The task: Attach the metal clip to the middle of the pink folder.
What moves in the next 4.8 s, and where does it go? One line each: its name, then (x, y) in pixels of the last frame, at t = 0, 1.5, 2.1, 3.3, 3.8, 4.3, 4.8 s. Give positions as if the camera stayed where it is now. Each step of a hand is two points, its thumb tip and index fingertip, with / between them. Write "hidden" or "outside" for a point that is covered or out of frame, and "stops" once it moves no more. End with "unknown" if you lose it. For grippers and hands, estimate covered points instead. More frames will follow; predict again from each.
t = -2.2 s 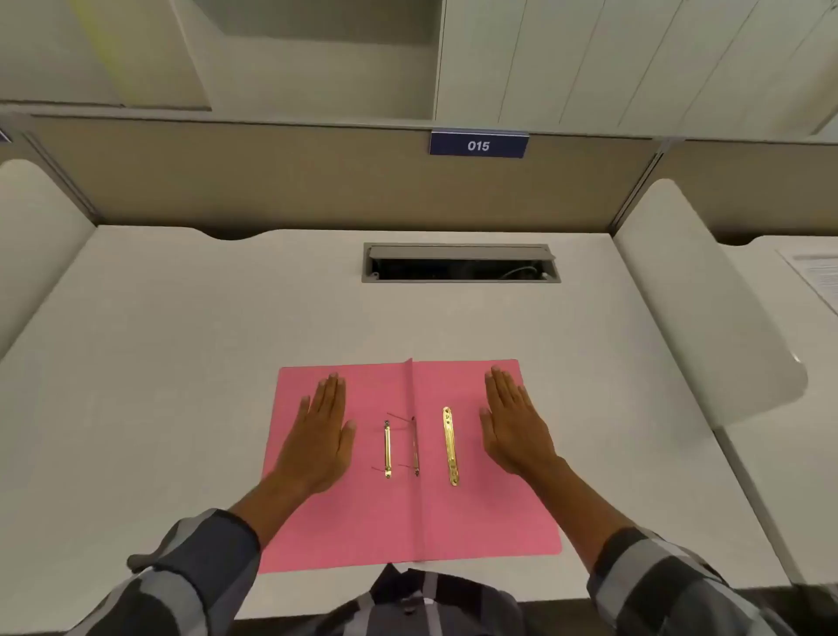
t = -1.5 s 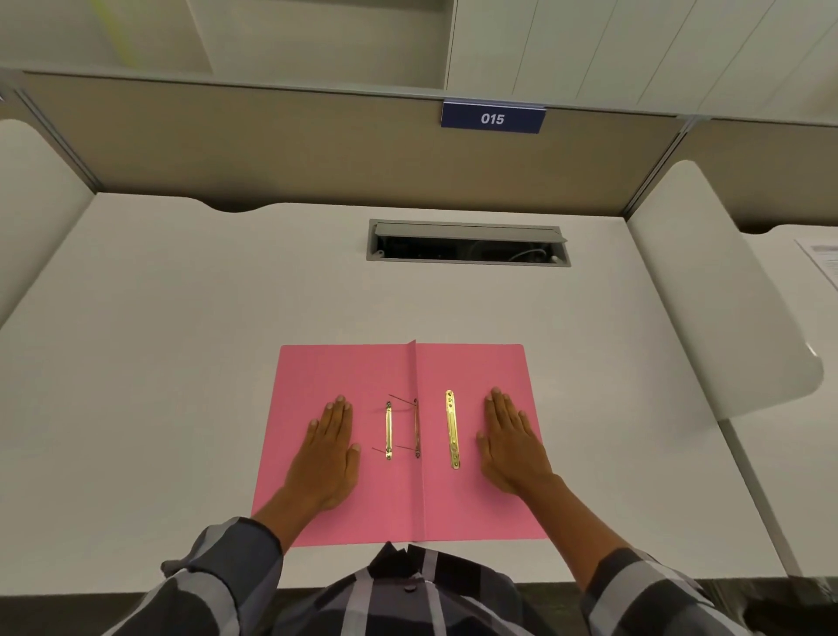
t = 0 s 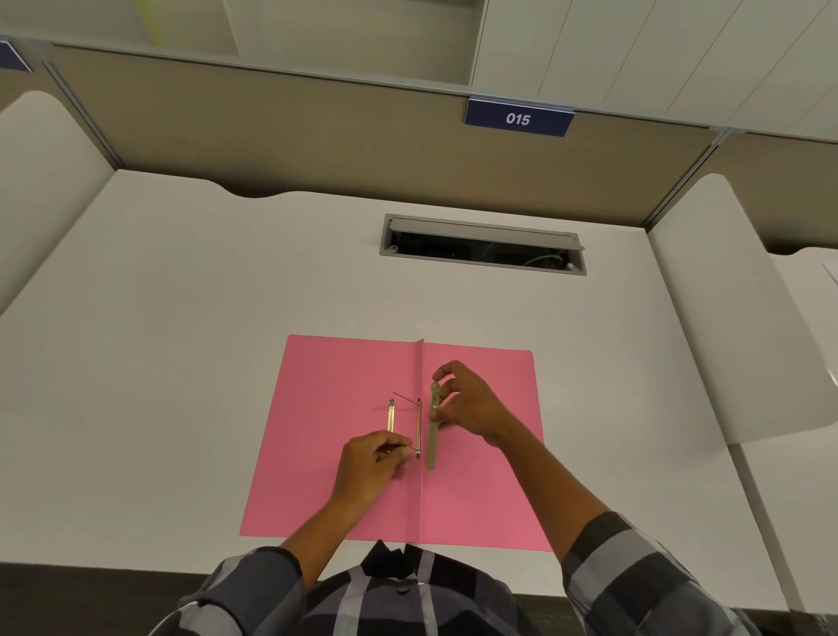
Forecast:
gold metal clip strip: (433, 426) (411, 421) (409, 419) (419, 430) stops
left hand: (405, 454)/(409, 445) (391, 416)/(394, 396) (398, 412)/(411, 394) (417, 475)/(422, 433) (429, 491)/(428, 432) (430, 490)/(429, 435) (427, 481)/(429, 435)
right hand: (438, 421)/(439, 386) (417, 411)/(407, 373) (411, 410)/(403, 372) (417, 422)/(417, 388) (419, 419)/(421, 379) (439, 403)/(434, 401) (434, 396)/(431, 394)

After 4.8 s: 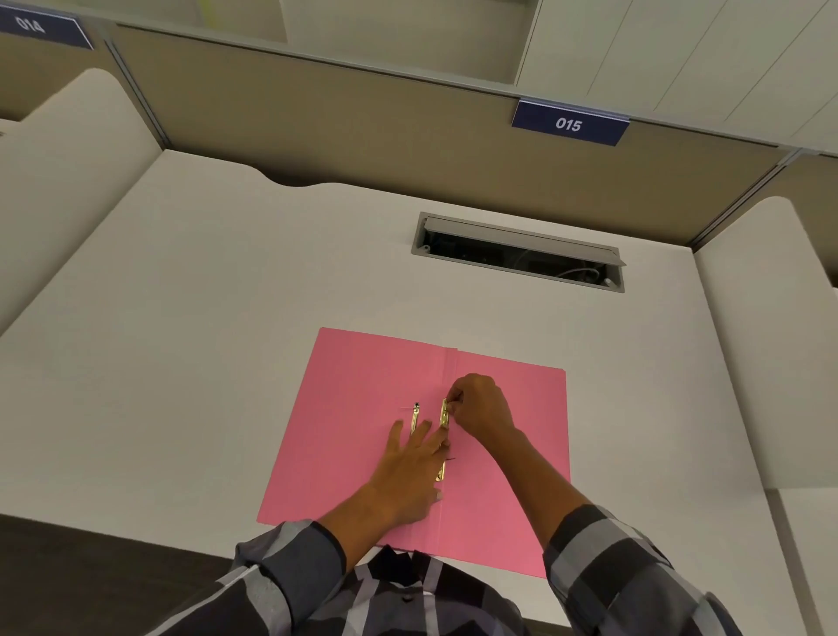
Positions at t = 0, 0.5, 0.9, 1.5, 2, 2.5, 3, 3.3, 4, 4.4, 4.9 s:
left hand: (441, 491)/(446, 443) (438, 490)/(446, 443) (434, 519)/(446, 441) (427, 524)/(449, 438) (416, 520)/(445, 437) stops
right hand: (456, 404)/(452, 402) (455, 398)/(445, 398) (450, 404)/(446, 398) (445, 473)/(451, 448) (452, 478)/(445, 474) (436, 486)/(433, 500) (447, 483)/(439, 475) (443, 483)/(439, 476) (444, 482)/(436, 492) (441, 484)/(433, 492) (444, 495)/(440, 500)

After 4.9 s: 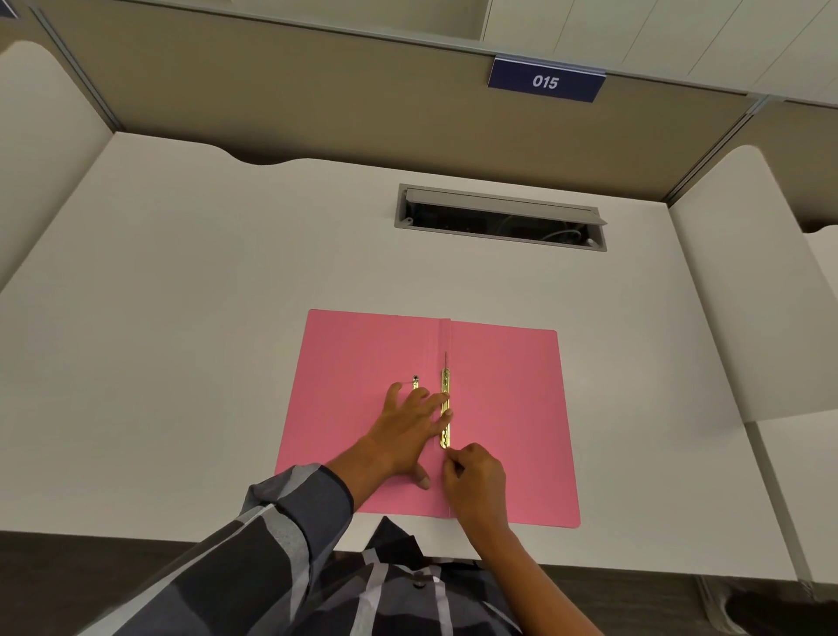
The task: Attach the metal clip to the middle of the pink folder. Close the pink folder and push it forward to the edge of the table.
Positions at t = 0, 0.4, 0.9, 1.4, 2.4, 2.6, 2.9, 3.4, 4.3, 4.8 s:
pink folder: (429, 418) (429, 418) (429, 418) (430, 419) (438, 415) (457, 417) (485, 418) (510, 413) (504, 419) (503, 421)
left hand: (428, 483)/(446, 408) (428, 483)/(448, 409) (430, 473)/(447, 404) (327, 398)/(294, 383) (316, 357)/(331, 364) (373, 352)/(383, 345) (462, 358)/(465, 350) (453, 407)/(445, 395) (447, 428)/(438, 419) (442, 432)/(445, 423)
right hand: (452, 460)/(448, 466) (470, 462)/(463, 468) (446, 468)/(465, 462) (446, 469)/(464, 458) (447, 468)/(464, 457) (448, 470)/(464, 456) (476, 418)/(475, 414) (589, 385)/(547, 391) (583, 431)/(578, 446) (586, 448)/(568, 454)

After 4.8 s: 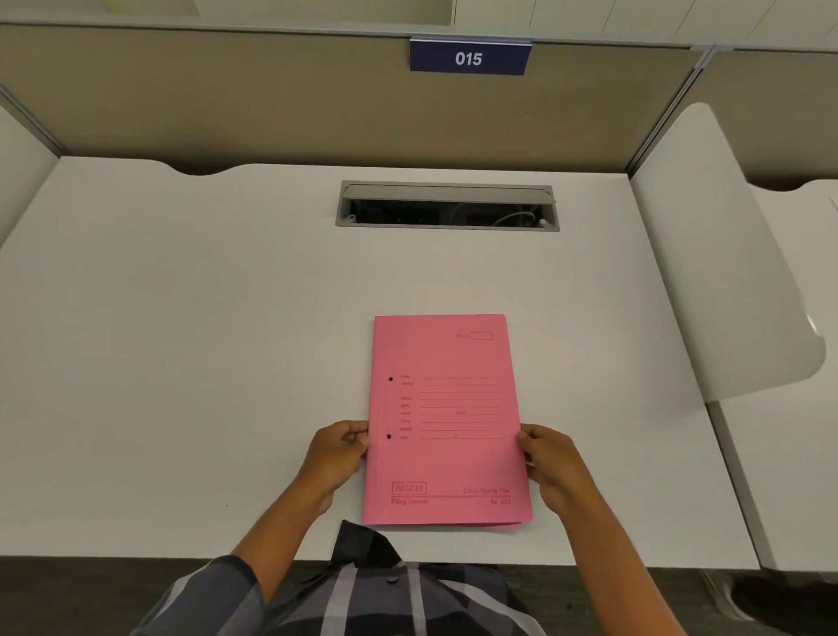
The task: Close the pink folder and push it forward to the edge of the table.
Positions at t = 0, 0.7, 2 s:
pink folder: (444, 417) (395, 375) (240, 247)
left hand: (370, 433)/(375, 424) (316, 406)/(318, 388) (168, 265)/(180, 254)
right hand: (524, 440)/(506, 448) (472, 394)/(451, 390) (294, 265)/(272, 262)

